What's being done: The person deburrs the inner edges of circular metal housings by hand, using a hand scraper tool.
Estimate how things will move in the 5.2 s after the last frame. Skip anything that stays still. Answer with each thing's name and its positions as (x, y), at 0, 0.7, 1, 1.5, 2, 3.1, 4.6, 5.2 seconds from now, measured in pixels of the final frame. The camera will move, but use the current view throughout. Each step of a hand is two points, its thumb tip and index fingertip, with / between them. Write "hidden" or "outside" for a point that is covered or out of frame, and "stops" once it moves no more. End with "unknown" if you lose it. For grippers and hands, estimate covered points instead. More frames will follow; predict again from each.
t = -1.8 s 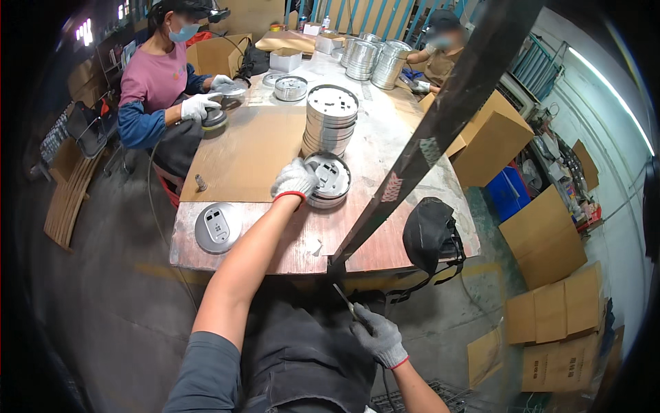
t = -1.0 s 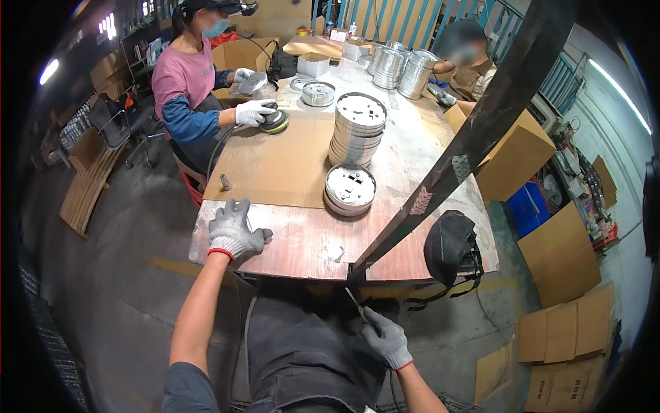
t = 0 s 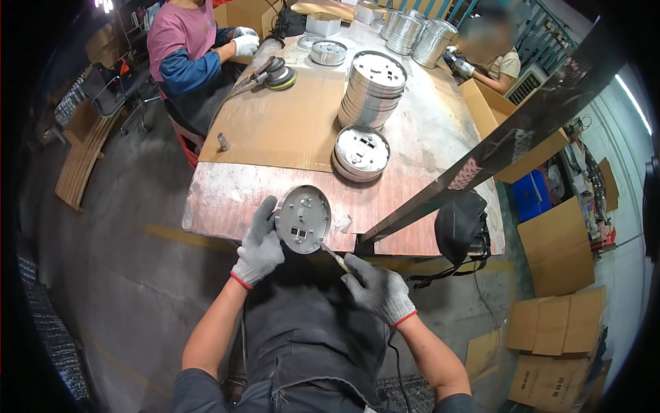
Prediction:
round metal housing: (303, 219) (319, 220) (321, 219) (315, 213) (319, 216) (321, 214) (328, 204) (333, 209)
hand scraper tool: (339, 260) (339, 247) (335, 245) (334, 244) (336, 246) (348, 244) (344, 233) (344, 235)
left hand: (282, 233)/(278, 205) (296, 228)/(304, 217) (297, 225)/(302, 209) (290, 215)/(291, 216) (295, 222)/(302, 214) (315, 210)/(308, 192) (305, 209)/(302, 208) (315, 213)/(315, 199)
right hand: (345, 279)/(350, 259) (354, 265)/(356, 251) (356, 263)/(350, 250) (345, 268)/(346, 248) (359, 263)/(353, 250) (359, 264)/(361, 250) (356, 258)/(359, 243) (368, 255)/(363, 244)

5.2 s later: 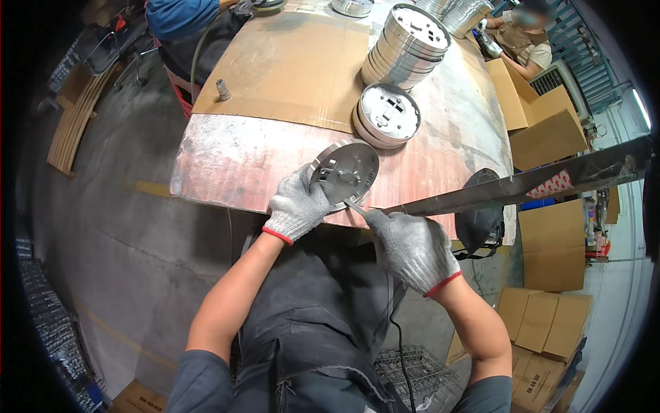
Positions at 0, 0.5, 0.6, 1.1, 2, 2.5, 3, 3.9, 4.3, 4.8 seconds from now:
round metal housing: (344, 176) (337, 171) (327, 178) (334, 179) (335, 176) (339, 180) (347, 185) (350, 184) (348, 179) (351, 185)
hand scraper tool: (360, 211) (355, 215) (354, 220) (360, 226) (353, 219) (365, 226) (355, 223) (359, 222) (366, 224) (364, 220)
left hand: (325, 180)/(325, 163) (319, 174)/(309, 168) (311, 181)/(303, 169) (317, 189)/(321, 170) (311, 184)/(299, 181) (314, 188)/(309, 183) (318, 193)/(315, 188) (322, 191)/(317, 184) (319, 188)/(311, 186) (320, 196)/(316, 185)
right hand: (385, 236)/(381, 223) (366, 244)/(370, 223) (366, 250)/(370, 229) (373, 252)/(377, 239) (365, 255)/(369, 237) (381, 252)/(380, 229) (383, 249)/(377, 231) (381, 247)/(375, 226) (373, 256)/(376, 232) (384, 248)/(377, 226)

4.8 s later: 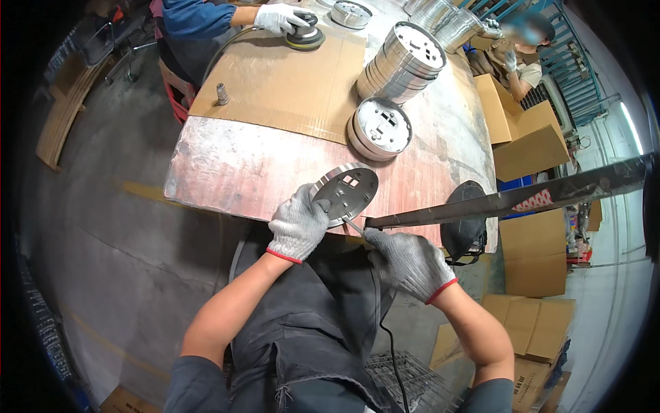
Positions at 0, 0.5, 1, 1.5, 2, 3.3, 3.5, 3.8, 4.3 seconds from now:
round metal housing: (344, 194) (346, 192) (344, 191) (346, 193) (339, 185) (387, 123) (381, 122) stops
hand scraper tool: (358, 228) (357, 231) (362, 232) (360, 231) (352, 226) (381, 270) (378, 271) stops
left hand: (315, 204)/(310, 193) (322, 198)/(314, 195) (315, 199)/(313, 195) (316, 202)/(316, 198) (319, 189)/(307, 182) (367, 139)/(357, 129) (361, 136)/(353, 123) (364, 132)/(356, 120) (355, 138)/(354, 128)
right hand: (377, 255)/(371, 235) (369, 263)/(366, 240) (375, 262)/(375, 235) (378, 254)/(371, 235) (357, 255)/(361, 235) (376, 292)/(385, 275) (374, 292)/(382, 275) stops

